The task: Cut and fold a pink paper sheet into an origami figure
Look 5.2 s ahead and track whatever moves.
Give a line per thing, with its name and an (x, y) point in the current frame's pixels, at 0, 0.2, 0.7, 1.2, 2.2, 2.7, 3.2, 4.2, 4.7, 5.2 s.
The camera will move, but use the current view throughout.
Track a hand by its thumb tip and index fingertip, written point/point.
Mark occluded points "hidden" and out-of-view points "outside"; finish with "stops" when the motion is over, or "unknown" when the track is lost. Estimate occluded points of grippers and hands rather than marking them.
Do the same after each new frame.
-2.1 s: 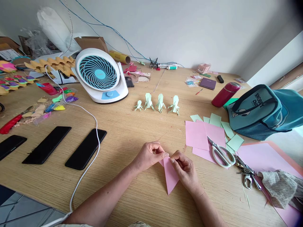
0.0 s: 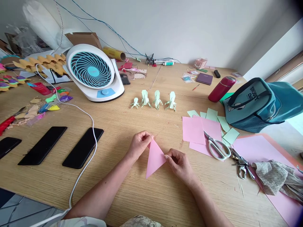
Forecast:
folded pink paper: (155, 158) (153, 152) (157, 152) (160, 149) (161, 161) (162, 160) (163, 161) (163, 159) (166, 160) (165, 163)
left hand: (154, 136)/(149, 142) (150, 132)/(145, 139) (155, 135)/(153, 139) (161, 143)/(159, 144) (165, 142)/(158, 152) (162, 155)/(164, 141) (165, 166)/(166, 148) (162, 165)/(168, 148) (165, 166)/(170, 149) (164, 168)/(170, 150)
right hand: (165, 155)/(169, 163) (165, 155)/(170, 163) (165, 154)/(167, 161) (163, 157)/(166, 160) (161, 157)/(169, 165) (171, 150)/(171, 149) (179, 157)/(176, 157) (182, 166)/(178, 168) stops

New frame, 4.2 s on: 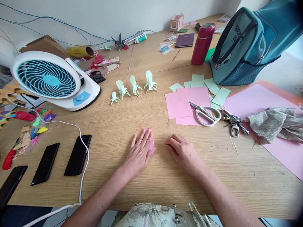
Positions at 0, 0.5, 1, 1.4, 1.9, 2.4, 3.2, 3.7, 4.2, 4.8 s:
folded pink paper: (151, 144) (153, 145) (153, 147) (153, 147) (151, 148) (145, 143) (160, 153) (160, 153) (154, 144) (157, 154)
left hand: (152, 150)/(153, 133) (154, 149)/(154, 132) (155, 151)/(155, 133) (155, 151)/(156, 133) (153, 154)/(156, 136) (148, 151)/(142, 137) (158, 152)/(162, 147) (160, 151)/(161, 149) (152, 142)/(154, 139) (148, 141)/(148, 142)
right hand: (169, 145)/(166, 148) (169, 145)/(166, 149) (169, 145)/(168, 150) (169, 145)/(168, 149) (169, 145)/(167, 149) (168, 145)/(166, 148) (164, 145)/(156, 144) (164, 148)/(158, 146) (164, 154)/(160, 135) (164, 150)/(155, 148)

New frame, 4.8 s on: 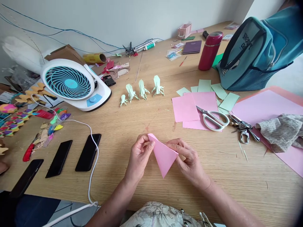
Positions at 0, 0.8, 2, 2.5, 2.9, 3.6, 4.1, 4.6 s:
folded pink paper: (164, 155) (170, 159) (166, 159) (165, 155) (165, 154) (162, 152) stops
left hand: (155, 141)/(155, 143) (163, 151)/(163, 146) (154, 146)/(156, 149) (152, 146)/(154, 149) (153, 148)/(155, 149) stops
right hand: (171, 152)/(162, 148) (172, 151)/(165, 149) (176, 151)/(173, 154) (177, 150)/(171, 151) (177, 149)/(172, 150) (175, 150)/(174, 145) (176, 149)/(174, 147) (176, 148)/(175, 147)

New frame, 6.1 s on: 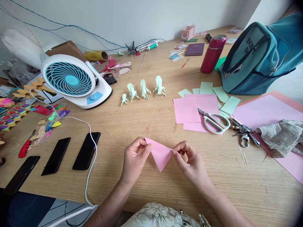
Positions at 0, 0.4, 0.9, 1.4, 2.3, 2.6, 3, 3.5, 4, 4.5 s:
folded pink paper: (160, 154) (160, 153) (159, 154) (161, 154) (164, 152) (163, 152) (161, 150) (160, 147) stops
left hand: (152, 144)/(149, 150) (154, 142)/(149, 149) (155, 141)/(156, 138) (159, 147)/(162, 139) (163, 153)/(162, 139) (163, 158)/(162, 142) (163, 167)/(167, 151) (167, 171)/(169, 156) (171, 171)/(170, 155) (171, 168)/(170, 154)
right hand: (174, 151)/(175, 156) (174, 152)/(174, 154) (172, 156)/(169, 158) (170, 157)/(168, 159) (178, 168)/(170, 163) stops

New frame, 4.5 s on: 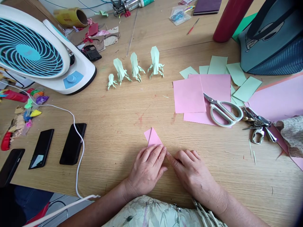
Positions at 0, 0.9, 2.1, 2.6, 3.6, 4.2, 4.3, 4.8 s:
folded pink paper: (154, 139) (153, 138) (159, 148) (157, 148) (157, 156) (158, 156) (157, 154) (156, 149)
white-handled scissors: (221, 109) (221, 109) (221, 109) (221, 109) (221, 109) (218, 109) (218, 107) (232, 104)
left hand: (166, 166)/(166, 149) (167, 164)/(163, 146) (155, 143)/(155, 129) (154, 141)/(154, 128) (159, 148)/(148, 137) (157, 155)/(149, 141) (156, 154)/(149, 140) (153, 145)/(150, 147)
right hand: (175, 163)/(166, 156) (174, 163)/(165, 154) (175, 162)/(167, 158) (170, 161)/(164, 150) (178, 167)/(170, 160) (221, 114)/(222, 106) (219, 111)/(223, 106) (231, 113)/(237, 108)

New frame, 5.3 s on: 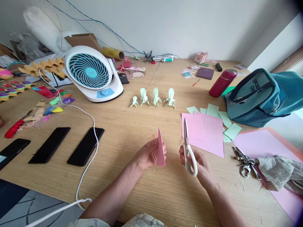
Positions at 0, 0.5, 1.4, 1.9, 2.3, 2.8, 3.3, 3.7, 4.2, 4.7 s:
folded pink paper: (160, 150) (150, 142) (145, 137) (151, 142) (154, 144) (153, 142) (152, 142) (151, 142) (152, 144) (155, 147)
white-handled scissors: (187, 150) (179, 157) (170, 174) (172, 169) (173, 165) stops
left hand: (161, 142)/(160, 145) (159, 140)/(155, 143) (140, 129)/(143, 130) (147, 132)/(146, 137) (154, 139)/(156, 132) (158, 146)/(158, 145) (156, 146)/(158, 145) (156, 146)/(156, 144) (157, 149)/(158, 146) (161, 153)/(160, 151)
right hand: (185, 153)/(180, 154) (177, 162)/(174, 164) (176, 184)/(169, 188) (178, 177)/(167, 181) (180, 172)/(167, 178) (181, 173)/(168, 179) (178, 174)/(171, 181) (176, 171)/(171, 181) stops

